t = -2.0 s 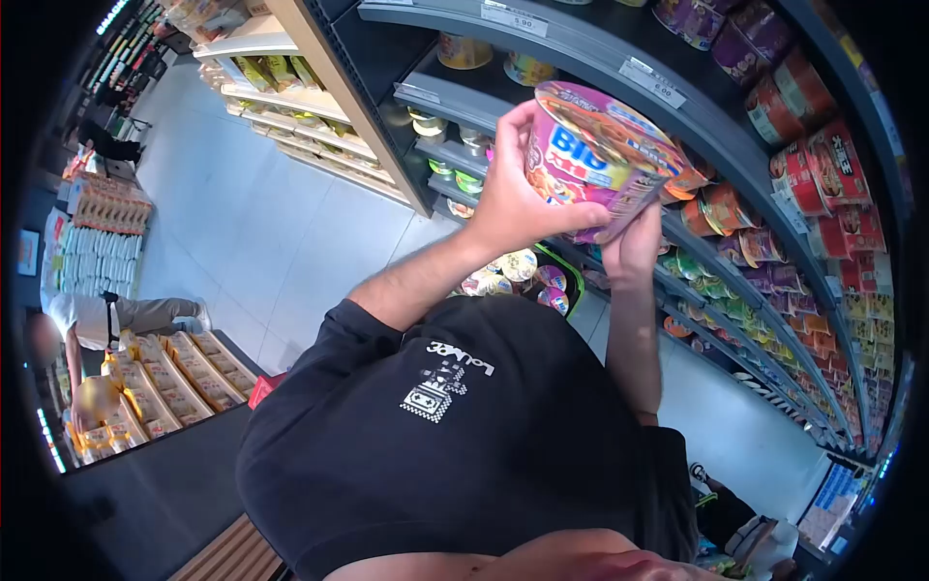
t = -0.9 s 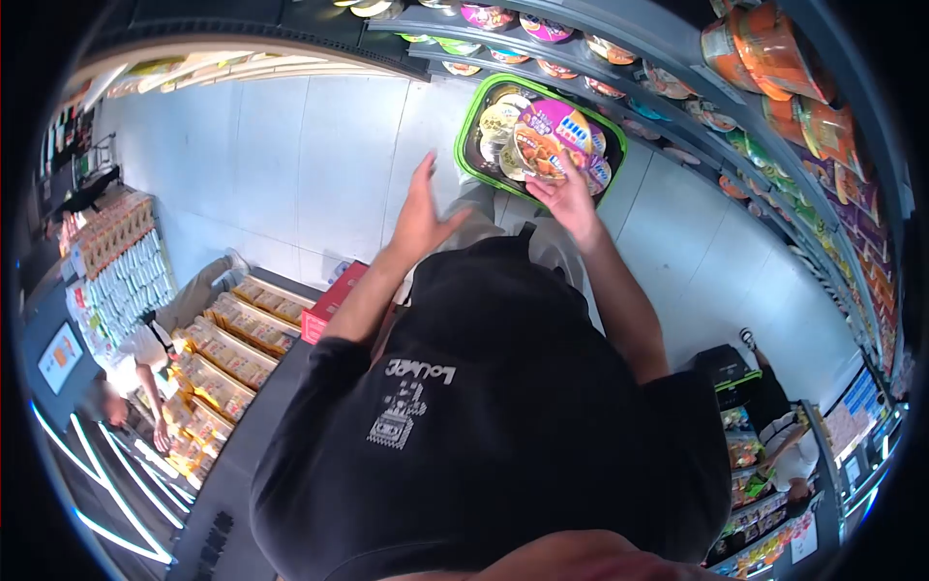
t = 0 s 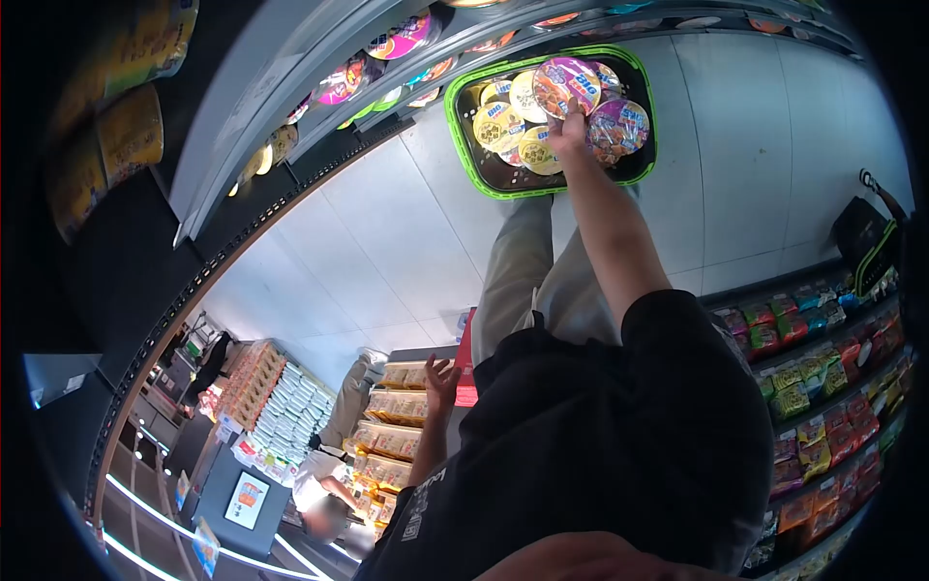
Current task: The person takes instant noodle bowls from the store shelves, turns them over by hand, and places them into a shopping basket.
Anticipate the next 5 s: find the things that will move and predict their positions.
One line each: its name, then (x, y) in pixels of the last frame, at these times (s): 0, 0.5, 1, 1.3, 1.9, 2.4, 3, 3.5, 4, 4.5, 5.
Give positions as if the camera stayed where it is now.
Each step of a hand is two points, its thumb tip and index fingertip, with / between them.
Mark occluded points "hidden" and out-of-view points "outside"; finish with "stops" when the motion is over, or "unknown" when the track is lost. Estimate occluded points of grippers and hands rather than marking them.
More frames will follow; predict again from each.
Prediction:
purple BIG instant noodle bowl: (566, 87) (555, 89) (570, 86) (576, 83) (567, 84) (585, 85) stops
left hand: (457, 369)/(433, 355) (464, 373)/(439, 357) (467, 374)/(442, 361) (469, 375)/(447, 363) (473, 372)/(454, 360) (470, 368)/(450, 356) (474, 367)/(456, 356) (481, 335)/(460, 324) (470, 276)/(446, 266) (437, 286)/(411, 271) unknown
right hand: (574, 101)/(566, 98) (578, 97)/(563, 103) (583, 107)/(576, 107) (594, 107)/(581, 108) (575, 91)/(576, 102) (588, 98)/(572, 96) (594, 96)/(570, 95) (647, 208)/(654, 175) unknown

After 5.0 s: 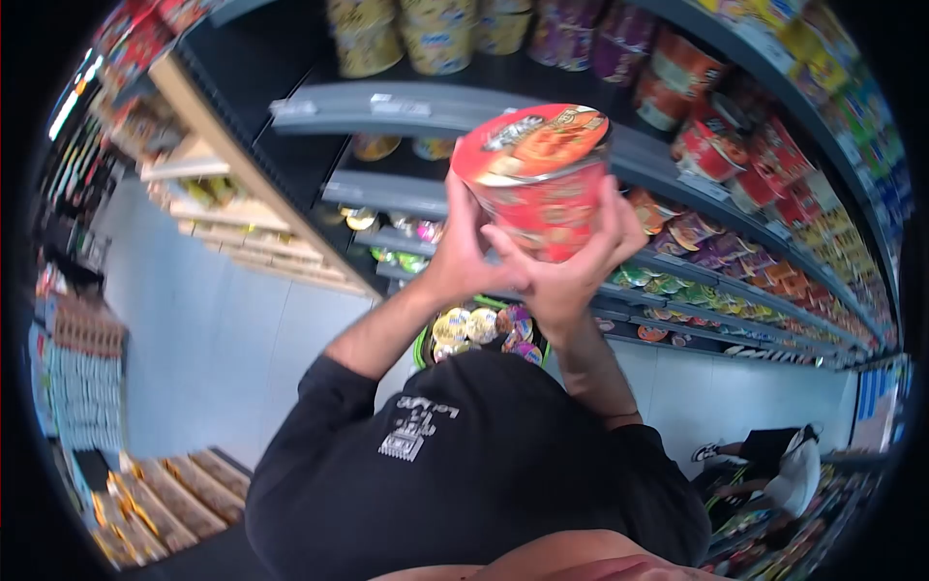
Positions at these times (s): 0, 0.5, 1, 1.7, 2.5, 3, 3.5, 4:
red instant noodle bowl: (537, 182) (498, 221) (529, 202) (503, 213) (503, 281) (506, 292) (486, 352) (497, 351)
left hand: (529, 283)/(469, 144) (402, 226)/(460, 193) (434, 251)/(427, 185) (450, 247)/(416, 205) (461, 339)/(429, 220) (474, 321)/(473, 253) (379, 409)/(371, 378) (359, 423)/(348, 401)
right hand: (500, 222)/(611, 180) (458, 297)/(515, 236) (519, 252)/(538, 185) (480, 286)/(529, 194) (593, 294)/(548, 229) (524, 310)/(525, 291) (483, 372)/(490, 365) (493, 375)/(499, 367)

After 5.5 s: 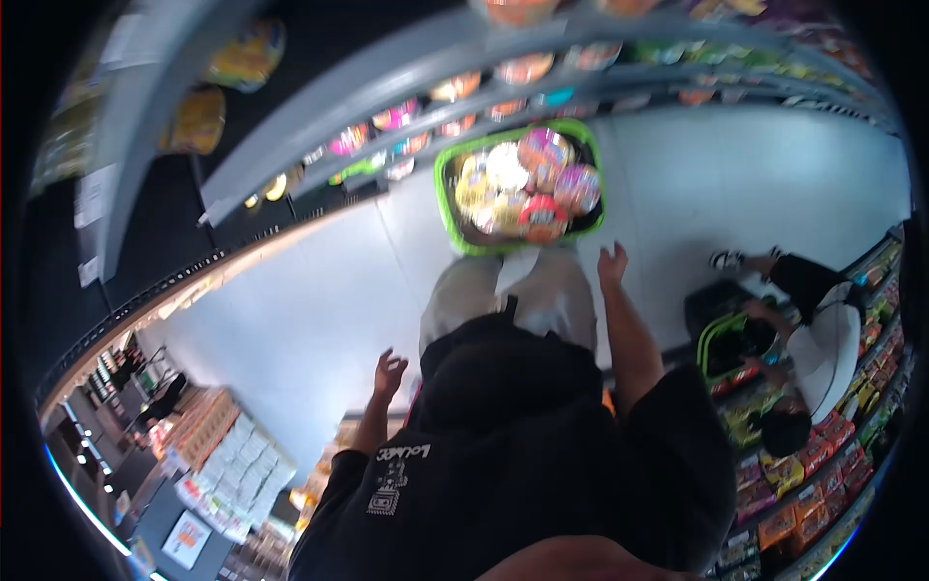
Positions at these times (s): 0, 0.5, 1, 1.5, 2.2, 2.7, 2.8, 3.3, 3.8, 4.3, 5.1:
red instant noodle bowl: hidden hidden hidden (71, 380) (263, 415) (324, 419) (324, 349) (420, 416) (316, 389) (390, 272) (496, 164)
left hand: (407, 364)/(391, 350) (438, 326)/(422, 316) (417, 299)/(397, 289) outside/(74, 415) (206, 528)/(146, 354) (284, 577)/(210, 392) (299, 553)/(212, 384) (340, 571)/(186, 392) (409, 478)/(176, 405) (403, 326)/(285, 314) (417, 384)/(387, 369)

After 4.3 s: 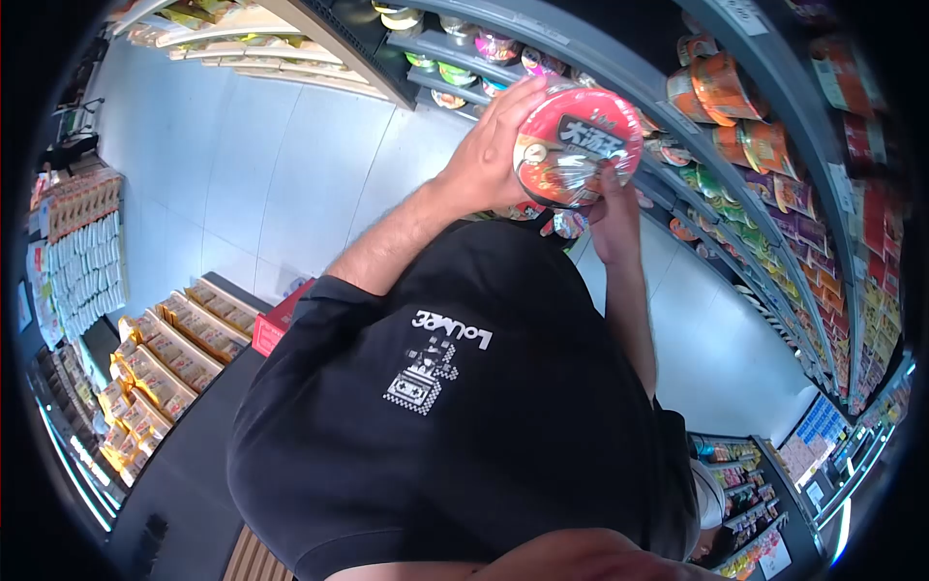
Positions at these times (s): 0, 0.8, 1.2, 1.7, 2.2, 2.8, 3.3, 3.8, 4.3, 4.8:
red instant noodle bowl: (578, 147) (530, 157) stops
red instant noodle bowl: (901, 226) (901, 226) (901, 226) (901, 226) (901, 226) hidden (760, 106) (672, 143) (743, 140) (648, 139)
left hand: (555, 180)/(546, 97) (361, 265)/(341, 235) (359, 266)/(338, 239) (369, 237)/(352, 219) (416, 204)/(400, 189) (402, 209)/(386, 198) (732, 261)/(699, 14) (560, 62)/(686, 45) (667, 211)/(652, 35) (644, 201)/(619, 70)
right hand: (610, 170)/(594, 155) (530, 165)/(520, 162) (537, 169)/(527, 173) (610, 226)/(616, 222) (864, 268)/(874, 283) unknown

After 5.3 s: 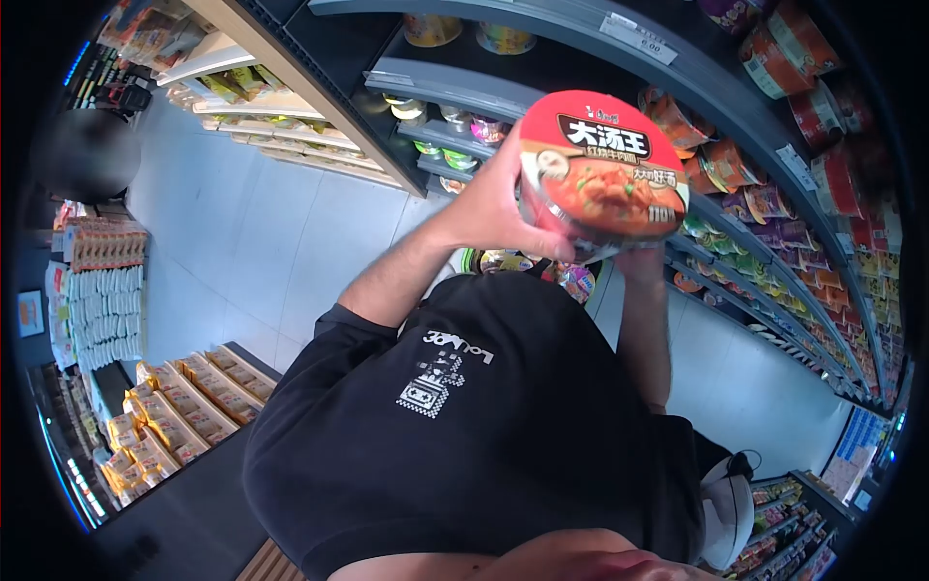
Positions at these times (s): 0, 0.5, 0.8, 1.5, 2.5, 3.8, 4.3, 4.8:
red instant noodle bowl: (601, 171) (537, 214) (496, 260) (509, 268) stops
red instant noodle bowl: (838, 182) hidden hidden hidden hidden (838, 195) (670, 174) (663, 194)
left hand: (567, 256)/(557, 114) (512, 248)/(520, 180) (418, 300)/(414, 260) (350, 325)/(341, 311) (362, 316)/(353, 302) (517, 203)/(513, 164) (644, 197)/(652, 126) (602, 191)/(594, 97)
right hand: (647, 238)/(628, 177) (547, 229)/(551, 213) (493, 269)/(498, 270) (504, 276)/(515, 278) (572, 322)/(567, 325) (857, 240)/(880, 222) (749, 205)/(743, 147) (749, 240)/(698, 163)

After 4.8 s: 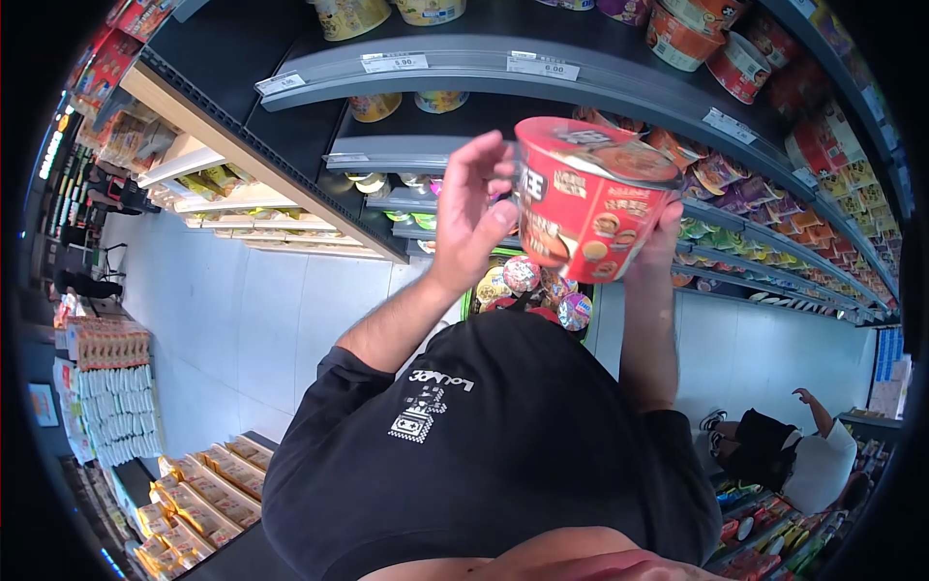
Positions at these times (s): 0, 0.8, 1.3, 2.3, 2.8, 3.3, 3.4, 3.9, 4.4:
red instant noodle bowl: (592, 199) (586, 219) (520, 194) (485, 269) (492, 283) stops
left hand: (512, 213)/(495, 137) (496, 226)/(490, 157) (535, 239)/(454, 169) (427, 326)/(401, 294) (398, 408)/(373, 398) (405, 402)/(383, 394) (407, 407)/(387, 399) (404, 415)/(400, 414) (390, 373)/(378, 369)
right hand: (676, 210)/(614, 160) (659, 208)/(587, 170) (596, 193)/(553, 175) (486, 264)/(491, 264) (493, 280)/(499, 279) (500, 287)/(509, 289) (500, 289)/(511, 289) (549, 366)/(560, 368) (545, 452)/(551, 450)

